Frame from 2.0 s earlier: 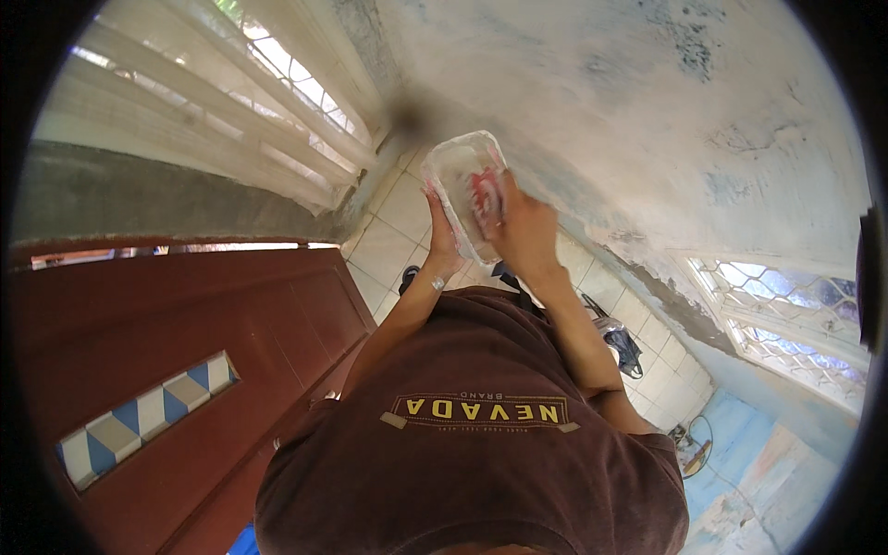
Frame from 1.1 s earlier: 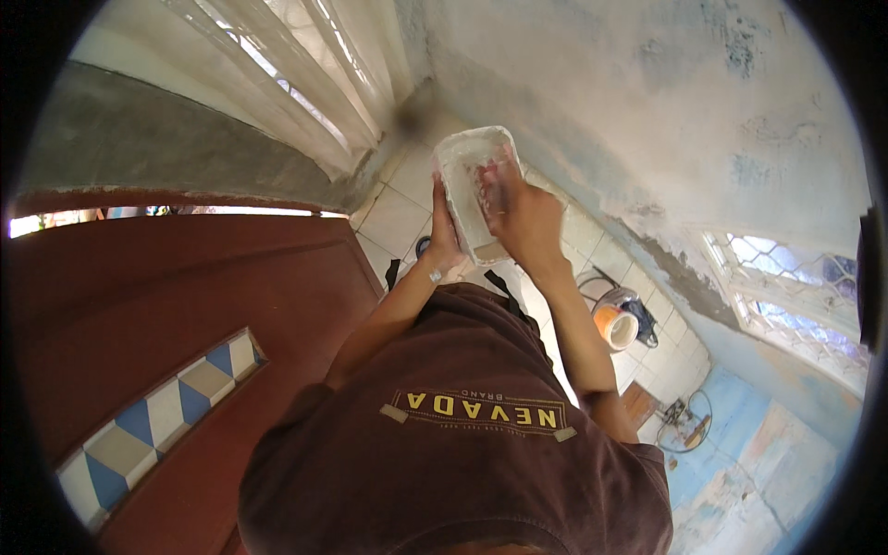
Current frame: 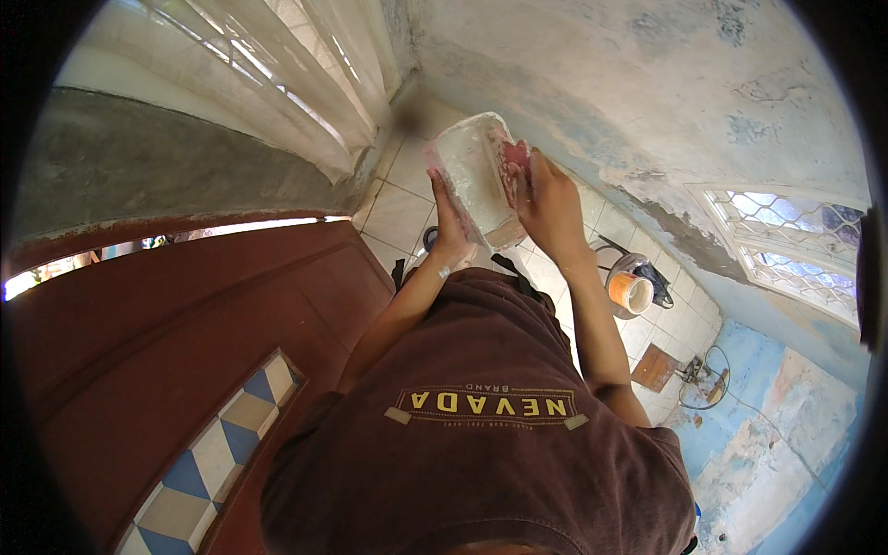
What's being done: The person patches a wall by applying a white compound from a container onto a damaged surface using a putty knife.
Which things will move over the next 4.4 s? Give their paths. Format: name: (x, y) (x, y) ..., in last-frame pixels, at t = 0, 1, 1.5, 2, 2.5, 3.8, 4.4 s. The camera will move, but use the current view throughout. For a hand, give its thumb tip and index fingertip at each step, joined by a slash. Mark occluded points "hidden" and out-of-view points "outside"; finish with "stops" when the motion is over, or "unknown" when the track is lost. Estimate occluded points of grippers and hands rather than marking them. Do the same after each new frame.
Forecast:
white plastic container of compound: (479, 180) (467, 171) (470, 176) (474, 183) (469, 188) (458, 177) hidden
red putty knife: (515, 168) (508, 162) (499, 158) (495, 160) (491, 163) (483, 169) (511, 156)
right hand: (516, 181)/(522, 165) (513, 168)/(521, 155) (496, 172)/(502, 155) (500, 175)/(504, 160) (491, 180)/(499, 167) (489, 185)/(498, 177) (512, 162)/(521, 153)

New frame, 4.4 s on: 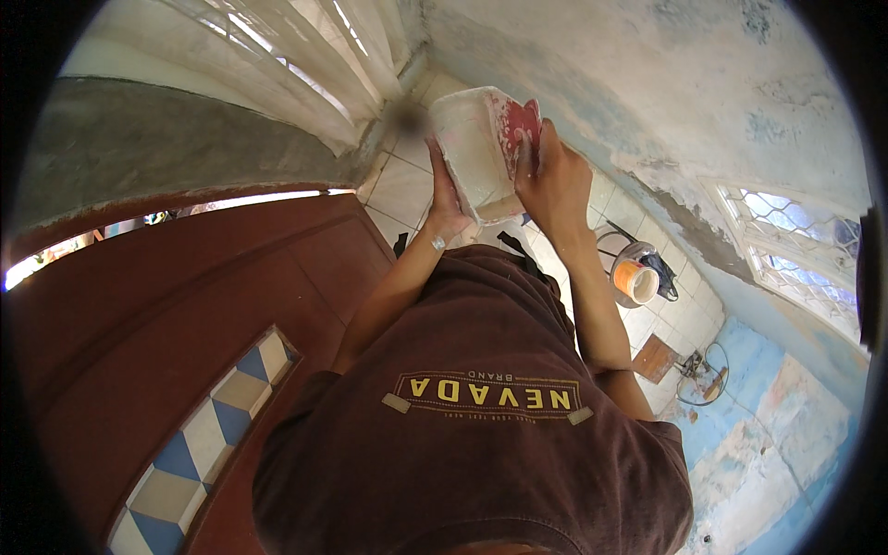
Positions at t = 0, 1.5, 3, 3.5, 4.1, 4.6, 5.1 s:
white plastic container of compound: hidden (477, 144) (481, 141) (475, 142) (497, 121) (534, 90) (486, 75)
red putty knife: (520, 135) (489, 156) (495, 143) (526, 126) (526, 122) (604, 92) (565, 41)
right hand: (520, 141)/(531, 132) (503, 164)/(510, 144) (515, 150)/(518, 124) (530, 136)/(534, 121) (537, 131)/(535, 118) (629, 94)/(609, 82) (590, 48)/(576, 43)

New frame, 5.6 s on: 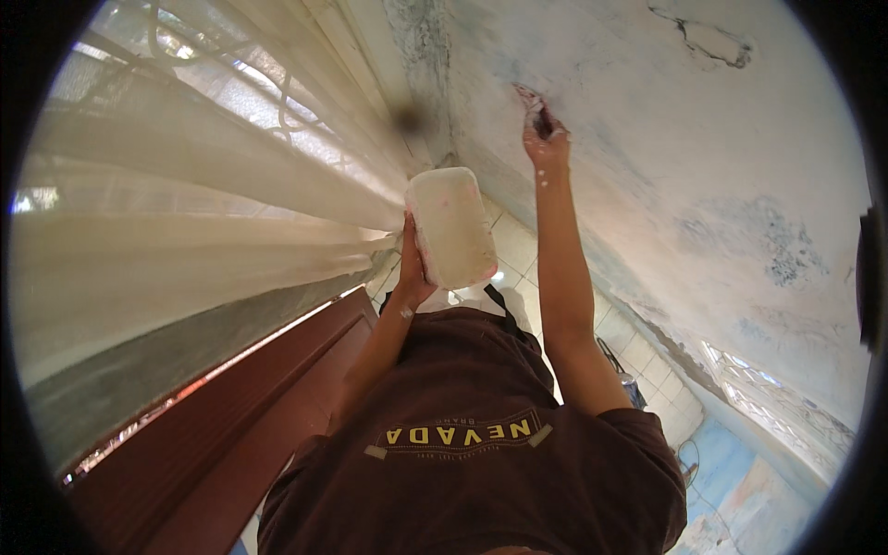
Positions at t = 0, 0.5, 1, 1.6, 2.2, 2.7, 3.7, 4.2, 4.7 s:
white plastic container of compound: (452, 228) (449, 208) (444, 199) (448, 189) (458, 185) (467, 183) (444, 183) (435, 190) (443, 196)
red putty knife: (536, 110) (515, 152) (544, 161) (557, 164) (596, 148) (491, 189) (524, 164) (554, 162) (582, 126)
left hand: (407, 215)/(450, 206) (408, 189)/(449, 188) (404, 177)/(446, 176) (406, 171)/(446, 168) (422, 163)/(460, 162) (436, 159)/(486, 162) (402, 173)/(436, 160) (391, 179)/(424, 168) (399, 183)/(433, 175)
right hand: (547, 114)/(538, 101) (521, 145)/(514, 138) (555, 156)/(553, 147) (567, 160)/(564, 148) (607, 155)/(602, 147) (501, 192)/(509, 181) (539, 158)/(527, 153) (576, 163)/(567, 149) (596, 137)/(582, 127)

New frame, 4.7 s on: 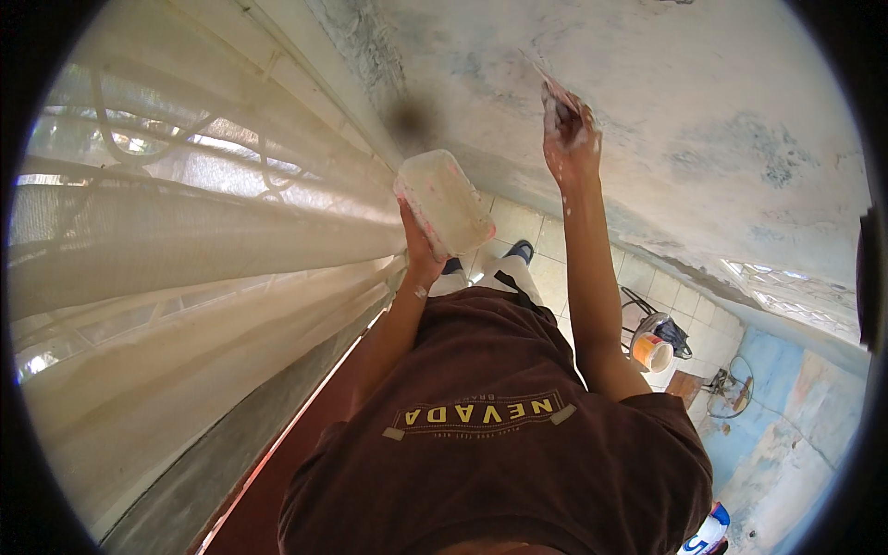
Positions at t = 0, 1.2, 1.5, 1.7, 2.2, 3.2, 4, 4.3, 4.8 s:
red putty knife: (559, 97) (528, 115) (537, 108) (507, 144) (530, 118) (521, 111) (533, 106) (498, 128) (571, 134)
left hand: (400, 202)/(429, 185) (412, 185)/(443, 170) (406, 190)/(437, 174) stops
right hand: (575, 104)/(559, 98) (537, 113)/(531, 107) (560, 121)/(547, 114) (522, 136)/(509, 132) (551, 129)/(537, 118) (533, 110)/(527, 103) (544, 113)/(541, 108) (509, 127)/(506, 125) (585, 147)/(579, 136)

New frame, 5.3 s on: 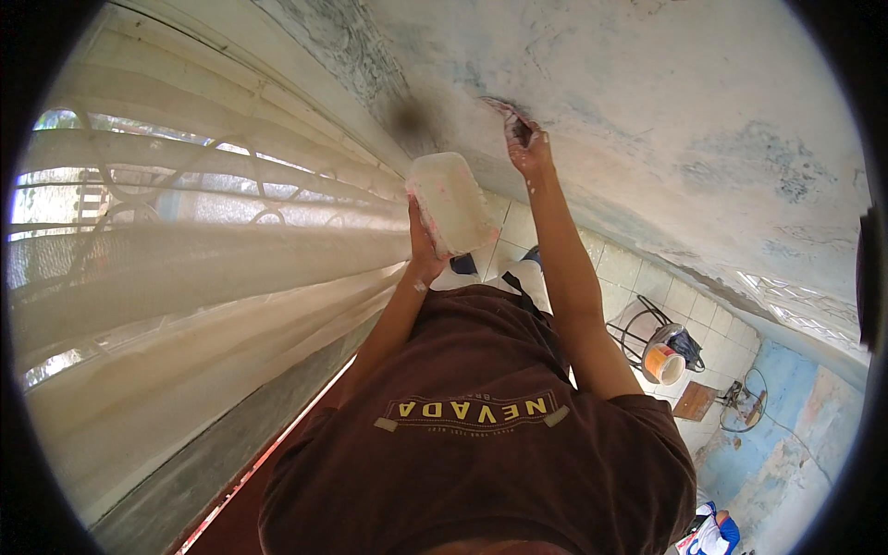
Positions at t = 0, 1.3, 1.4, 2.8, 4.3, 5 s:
red putty knife: (512, 117) (513, 115) (514, 115) (465, 195) (521, 127) (504, 132)
left hand: (410, 198)/(444, 184) (406, 206)/(439, 194) (405, 207)/(437, 195) (415, 188)/(463, 170) (395, 202)/(425, 182) (395, 205)/(425, 187)
right hand: (526, 120)/(520, 114) (526, 123)/(517, 116) (526, 117)/(518, 110) (478, 202)/(485, 195) (530, 123)/(518, 117) (513, 130)/(507, 120)

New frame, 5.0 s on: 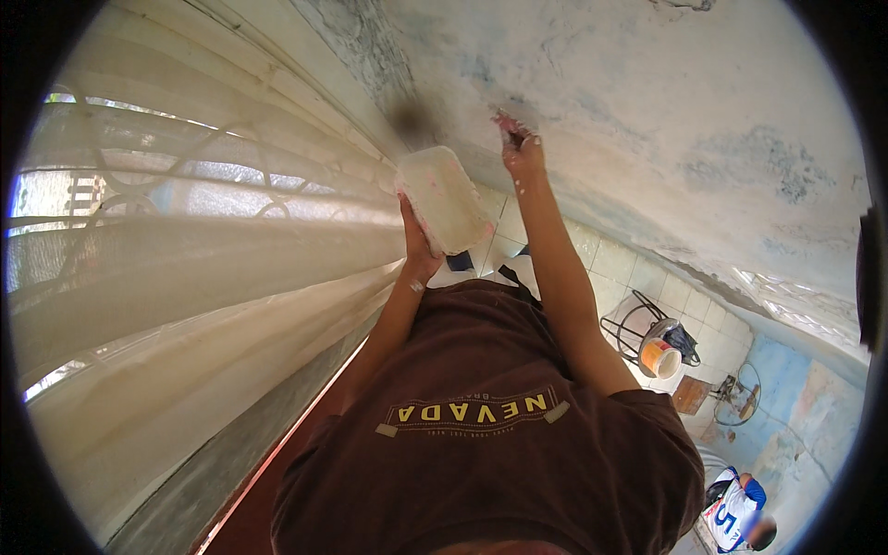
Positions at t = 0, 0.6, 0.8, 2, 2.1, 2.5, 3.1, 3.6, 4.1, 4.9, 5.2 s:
white plastic container of compound: (444, 200) hidden hidden (463, 195) (457, 198) (467, 197) (454, 204) (458, 203) (466, 198) (449, 199) (447, 201)
red putty knife: (511, 128) (508, 132) (540, 113) (553, 140) (560, 122) (563, 165) (509, 142) (584, 139) (549, 131) (530, 115) (583, 123)
right hand: (520, 125)/(514, 116) (520, 123)/(514, 119) (551, 111)/(549, 106) (567, 140)/(554, 136) (583, 130)/(571, 122) (577, 159)/(568, 154) (522, 139)/(516, 138) (587, 149)/(579, 143) (553, 132)/(546, 125) (545, 115)/(543, 111) (594, 133)/(584, 119)

